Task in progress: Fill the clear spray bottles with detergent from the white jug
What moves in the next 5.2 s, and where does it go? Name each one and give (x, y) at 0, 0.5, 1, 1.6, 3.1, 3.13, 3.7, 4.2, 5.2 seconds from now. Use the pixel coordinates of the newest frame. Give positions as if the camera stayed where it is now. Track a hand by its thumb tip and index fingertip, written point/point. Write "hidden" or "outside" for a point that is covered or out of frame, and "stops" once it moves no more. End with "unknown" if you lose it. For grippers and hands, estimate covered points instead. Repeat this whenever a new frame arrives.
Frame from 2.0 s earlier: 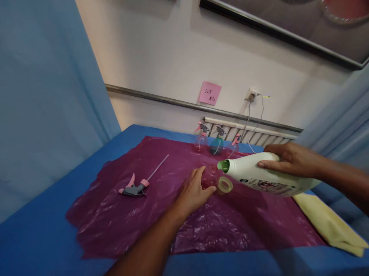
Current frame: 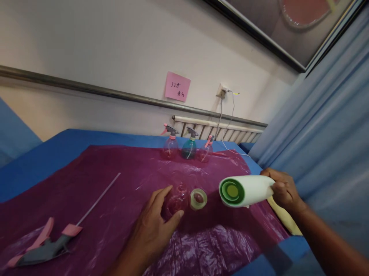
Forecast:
white detergent jug: (250, 190) (239, 187) (240, 184) (239, 187) (240, 184) stops
left hand: (176, 208)/(172, 187) (176, 211)/(172, 187) (178, 212)/(173, 188) (180, 213)/(175, 187) (181, 215)/(177, 188) (181, 215)/(177, 188) (182, 214)/(177, 188) (182, 215)/(177, 188) (182, 211)/(178, 187)
right hand: (275, 185)/(264, 190) (252, 172)/(255, 182) (241, 165)/(253, 175) (233, 167)/(248, 174) (230, 165)/(244, 169) stops

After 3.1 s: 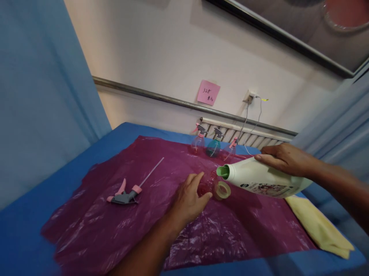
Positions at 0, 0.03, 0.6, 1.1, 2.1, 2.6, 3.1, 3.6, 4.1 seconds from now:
white detergent jug: (264, 177) (264, 177) (265, 176) (265, 176) (265, 175) (267, 176) (272, 175) (275, 176) (276, 176)
clear pink spray bottle: (206, 185) (206, 185) (207, 184) (207, 184) (207, 182) (209, 182) (213, 180) stops
left hand: (208, 194)/(205, 173) (208, 194)/(205, 173) (208, 194)/(205, 173) (208, 194)/(205, 173) (209, 191)/(206, 173) (210, 189)/(208, 172) (211, 189)/(210, 172) stops
right hand: (255, 158)/(268, 166) (255, 158)/(268, 166) (254, 157)/(269, 164) (254, 157)/(267, 163) (255, 156)/(269, 163) (258, 158)/(272, 165) (262, 158)/(277, 165) stops

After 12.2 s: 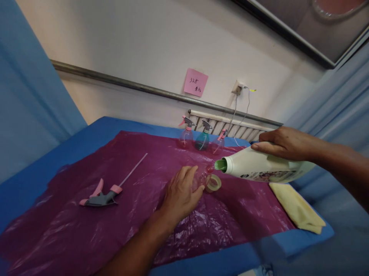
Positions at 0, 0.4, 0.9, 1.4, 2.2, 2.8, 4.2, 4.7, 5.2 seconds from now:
white detergent jug: (264, 165) (263, 164) (263, 165) (263, 165) (256, 174) (257, 172) (270, 182) stops
pink and grey spray head with tube: (101, 199) (101, 199) (101, 199) (101, 199) (101, 199) (101, 199) (101, 199) (96, 208) (174, 137)
left hand: (200, 186)/(199, 168) (201, 186)/(199, 168) (200, 186)/(199, 169) (201, 185)/(199, 168) (199, 184)/(196, 167) (197, 186)/(186, 165) (200, 193)/(191, 174) (202, 195)/(188, 170) unknown
right hand: (252, 148)/(266, 152) (252, 148)/(266, 152) (251, 148)/(265, 152) (251, 149)/(265, 152) (261, 155)/(272, 167) (291, 168)/(280, 183) (203, 231)/(192, 233) (105, 207)/(107, 202) (174, 151)/(176, 147)

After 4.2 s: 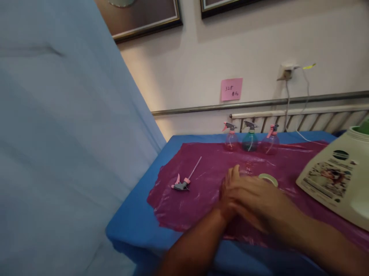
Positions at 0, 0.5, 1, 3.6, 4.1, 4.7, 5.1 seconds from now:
pink and grey spray head with tube: (181, 185) (180, 185) (214, 136) (249, 150) (253, 150) (256, 151) (251, 150)
right hand: (248, 206)/(238, 203) (183, 184)/(184, 182) (216, 145)/(217, 143) (241, 159)/(247, 158) (237, 158)/(247, 156) (246, 159)/(246, 155) (245, 161)/(246, 161)

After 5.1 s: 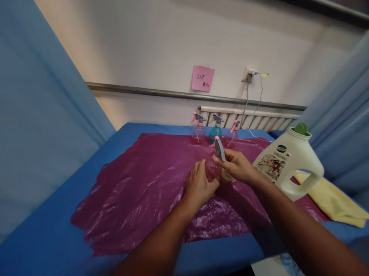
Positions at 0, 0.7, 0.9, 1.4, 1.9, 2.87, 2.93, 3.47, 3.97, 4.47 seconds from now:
clear pink spray bottle: (213, 169) (211, 170) (210, 170) (213, 168) (214, 168) (205, 173) (200, 169) (179, 137) (179, 136) (189, 135)
pink and grey spray head with tube: (219, 148) (219, 148) (217, 148) (220, 149) (219, 147) (208, 148) (201, 144) (177, 118) (178, 117) (187, 116)
left hand: (216, 178)/(207, 160) (218, 175)/(207, 161) (218, 176)/(208, 163) (217, 177)/(206, 160) (216, 176)/(205, 160) (202, 179)/(197, 164) (197, 174)/(192, 158) (179, 140)/(175, 135) (179, 141)/(170, 135) (217, 174)/(214, 160)
right hand: (213, 160)/(213, 159) (206, 154)/(218, 157) (209, 160)/(219, 158) (214, 159)/(215, 143) (223, 165)/(231, 149) (246, 201)/(244, 193) (248, 204)/(245, 195) (263, 219)/(260, 206) (261, 213)/(259, 203) (263, 210)/(261, 203)

